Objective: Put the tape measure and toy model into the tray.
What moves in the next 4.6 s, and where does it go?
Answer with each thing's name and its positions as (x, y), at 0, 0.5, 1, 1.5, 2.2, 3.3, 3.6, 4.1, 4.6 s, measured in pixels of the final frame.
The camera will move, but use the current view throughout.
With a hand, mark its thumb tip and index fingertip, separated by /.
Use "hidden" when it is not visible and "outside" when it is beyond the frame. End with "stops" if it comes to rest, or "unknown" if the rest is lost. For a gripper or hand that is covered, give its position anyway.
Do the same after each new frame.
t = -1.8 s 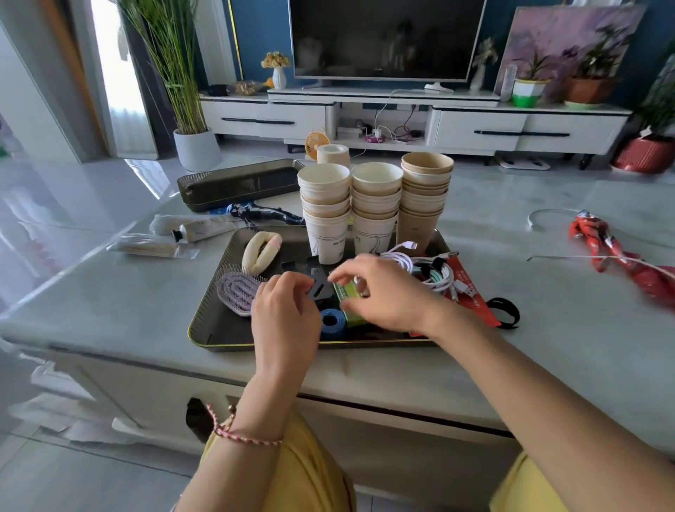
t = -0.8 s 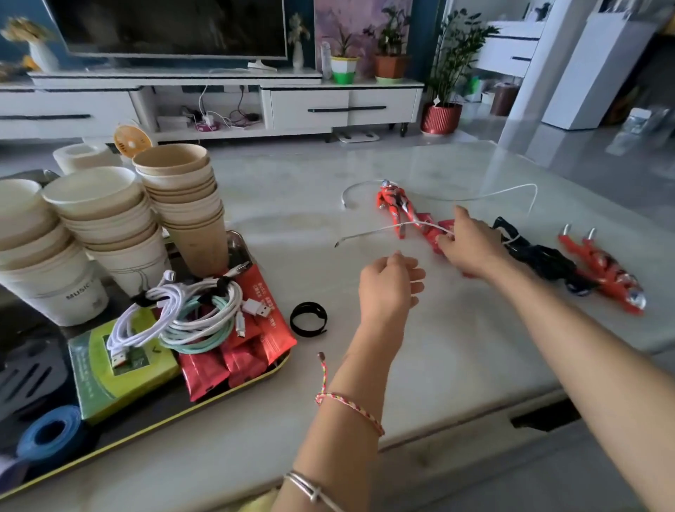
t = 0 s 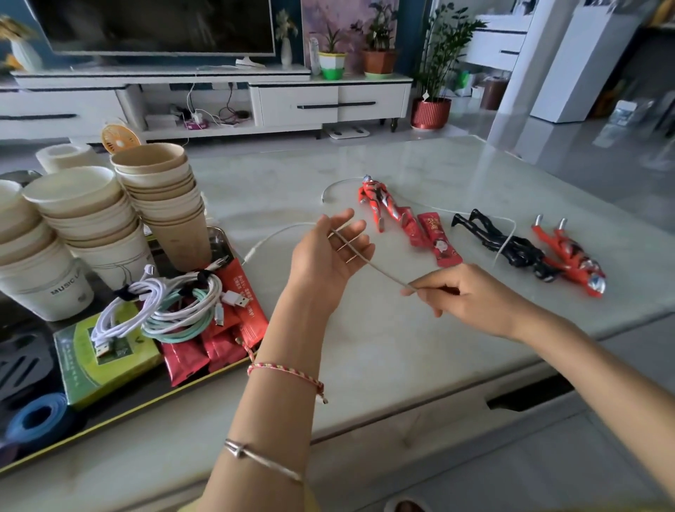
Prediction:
white charging cable: (406, 285) (414, 280) (423, 198) (394, 244) (426, 321) (355, 318) (347, 297) (323, 260) (367, 273)
left hand: (328, 218)/(355, 214) (352, 235)/(381, 254) (353, 245)/(384, 252) (316, 221)/(330, 225) (354, 221)/(343, 246) (334, 222)/(333, 232) (362, 258)/(397, 290) (311, 224)/(321, 229) (347, 223)/(342, 227)
right hand: (414, 289)/(396, 291) (413, 277)/(436, 295) (380, 243)/(378, 249) (429, 248)/(423, 247) (434, 232)/(424, 233) (374, 308)/(396, 326) (376, 255)/(403, 258) (342, 272)/(318, 247) (368, 276)/(380, 298)

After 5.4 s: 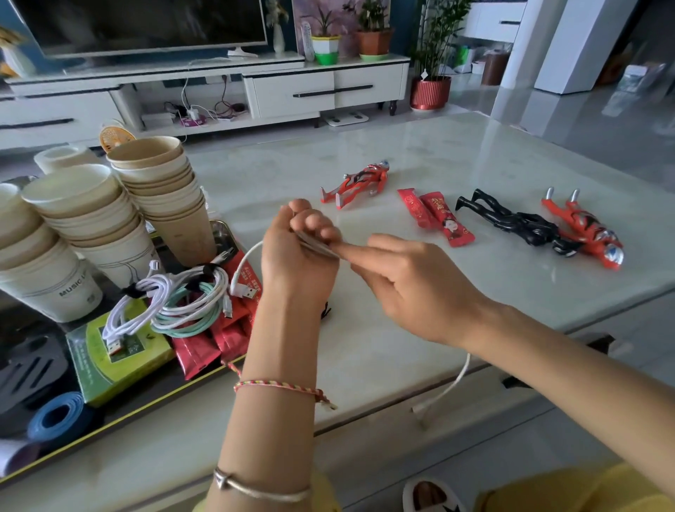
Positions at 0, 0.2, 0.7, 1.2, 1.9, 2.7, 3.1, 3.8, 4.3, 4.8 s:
white charging cable: (319, 246) (358, 241) (374, 288) (343, 274) (402, 229) (370, 284) (386, 300) (378, 301) (380, 305) (364, 300)
left hand: (304, 203)/(300, 206) (328, 202)/(317, 203) (385, 243)/(426, 275) (316, 213)/(312, 223) (384, 217)/(376, 259) (309, 247)/(328, 248) (365, 224)/(391, 263) (353, 237)/(367, 259) (331, 228)/(348, 248) (331, 272)/(358, 268)
right hand: (357, 265)/(328, 244) (384, 281)/(374, 290) (395, 225)/(407, 237) (354, 299)/(348, 303) (419, 231)/(394, 258) (373, 242)/(375, 265) (374, 245)/(378, 270) (367, 263)/(349, 270) (358, 227)/(359, 273) (353, 240)/(338, 233)

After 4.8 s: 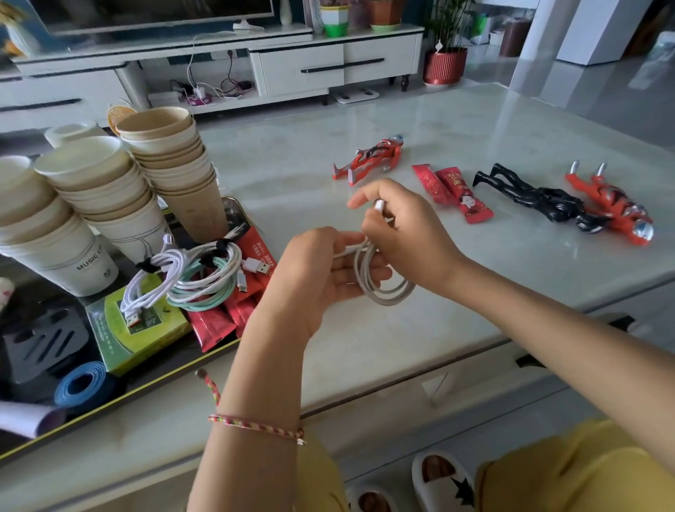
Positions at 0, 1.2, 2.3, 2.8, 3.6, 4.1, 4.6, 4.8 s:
white charging cable: (380, 274) (296, 239) (307, 244) (331, 228) (319, 226) (313, 229) (353, 250) (371, 262)
black velcro strap: hidden (317, 282) (346, 268) (371, 262) (385, 265) (370, 270) (394, 228) (387, 211)
left hand: (346, 246)/(374, 241) (259, 193)/(286, 230) (287, 204)/(303, 243) (350, 220)/(343, 250) (335, 222)/(346, 256) (330, 225)/(341, 242) (315, 227)/(341, 244) (346, 220)/(365, 249)
right hand: (369, 212)/(353, 205) (325, 278)/(320, 276) (343, 255)/(337, 257) (373, 235)/(369, 233) (425, 214)/(417, 209) (333, 266)/(341, 275) (388, 210)/(380, 214) (377, 186)/(375, 198)

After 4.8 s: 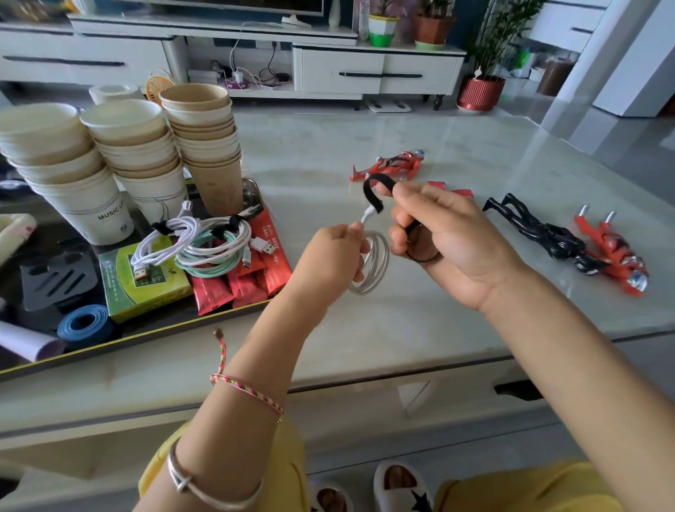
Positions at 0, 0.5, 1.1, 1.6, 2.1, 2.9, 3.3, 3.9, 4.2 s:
white charging cable: (371, 261) (356, 254) (358, 248) (375, 273) (386, 283) (387, 276) (397, 273) (384, 275) (382, 287)
black velcro strap: (392, 211) (377, 249) (371, 256) (365, 300) (378, 295) (372, 311) (372, 300) (371, 284) (382, 240)
left hand: (355, 218)/(367, 247) (322, 192)/(346, 243) (328, 201)/(341, 236) (362, 230)/(362, 255) (371, 233)/(369, 257) (388, 220)/(383, 238) (412, 222)/(397, 241) (384, 213)/(373, 241) (376, 219)/(366, 252)
right hand: (389, 191)/(385, 200) (364, 237)/(359, 243) (366, 253)/(351, 250) (366, 264)/(387, 213) (358, 278)/(367, 237) (407, 261)/(374, 258) (381, 246)/(375, 251) (369, 222)/(364, 216) (370, 214)/(376, 199)

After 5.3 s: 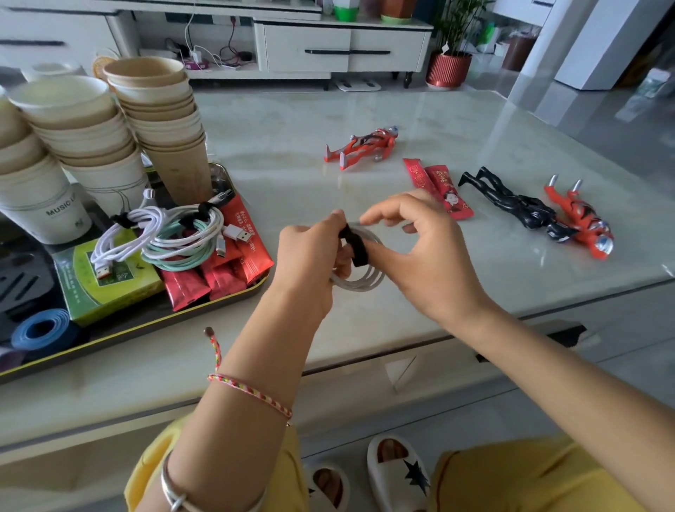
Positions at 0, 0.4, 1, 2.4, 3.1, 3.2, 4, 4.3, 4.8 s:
white charging cable: (359, 261) (354, 251) (355, 225) (396, 252) (364, 257) (371, 260) (380, 257) (394, 255) (373, 249)
black velcro strap: (354, 245) (343, 232) (343, 222) (375, 264) (358, 209) (369, 212) (375, 208) (393, 201) (359, 203)
left hand: (342, 216)/(349, 233) (331, 202)/(343, 225) (333, 170)/(340, 211) (390, 208)/(379, 220) (342, 216)/(338, 235) (351, 215)/(345, 235) (355, 211)/(364, 220) (374, 205)/(383, 210) (337, 203)/(343, 219)
right hand: (355, 241)/(356, 226) (342, 250)/(342, 238) (342, 247)/(367, 280) (381, 205)/(366, 223) (350, 186)/(346, 196) (362, 188)/(355, 201) (380, 208)/(364, 213) (402, 197)/(388, 210) (364, 200)/(359, 221)

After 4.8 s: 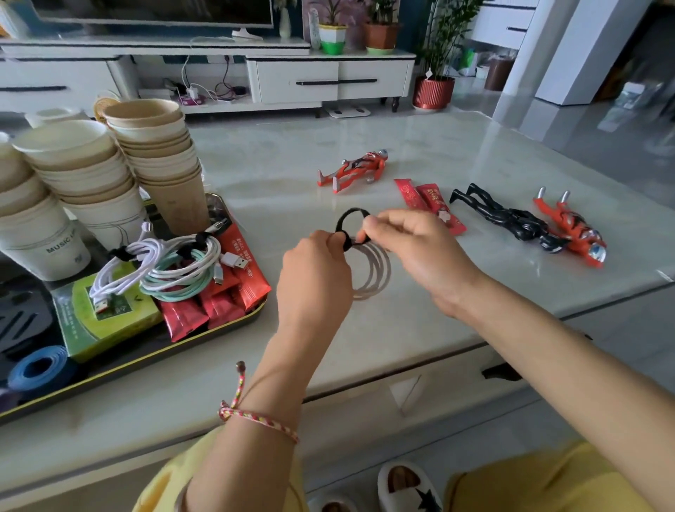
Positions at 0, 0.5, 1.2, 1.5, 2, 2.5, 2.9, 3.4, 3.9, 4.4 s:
white charging cable: (368, 269) (353, 265) (342, 245) (337, 250) (365, 268) (360, 276) (355, 269) (352, 273) (347, 283) (357, 279)
black velcro strap: (351, 226) (335, 232) (353, 241) (340, 249) (372, 264) (369, 224) (354, 227) (329, 241) (337, 252) (352, 246)
left hand: (330, 226)/(337, 242) (311, 224)/(318, 239) (358, 237)/(355, 235) (331, 214)/(334, 216) (366, 235)/(376, 221) (354, 248)/(372, 236) (346, 237)/(354, 223) (331, 239)/(346, 246) (330, 231)/(346, 246) (337, 234)/(349, 242)
right hand: (356, 223)/(352, 243) (343, 220)/(340, 245) (352, 278)/(349, 291) (350, 245)/(359, 281) (373, 215)/(360, 243) (354, 230)/(350, 254) (369, 231)/(337, 226) (339, 239)/(342, 236) (348, 257)/(338, 257) (337, 250)/(340, 245)

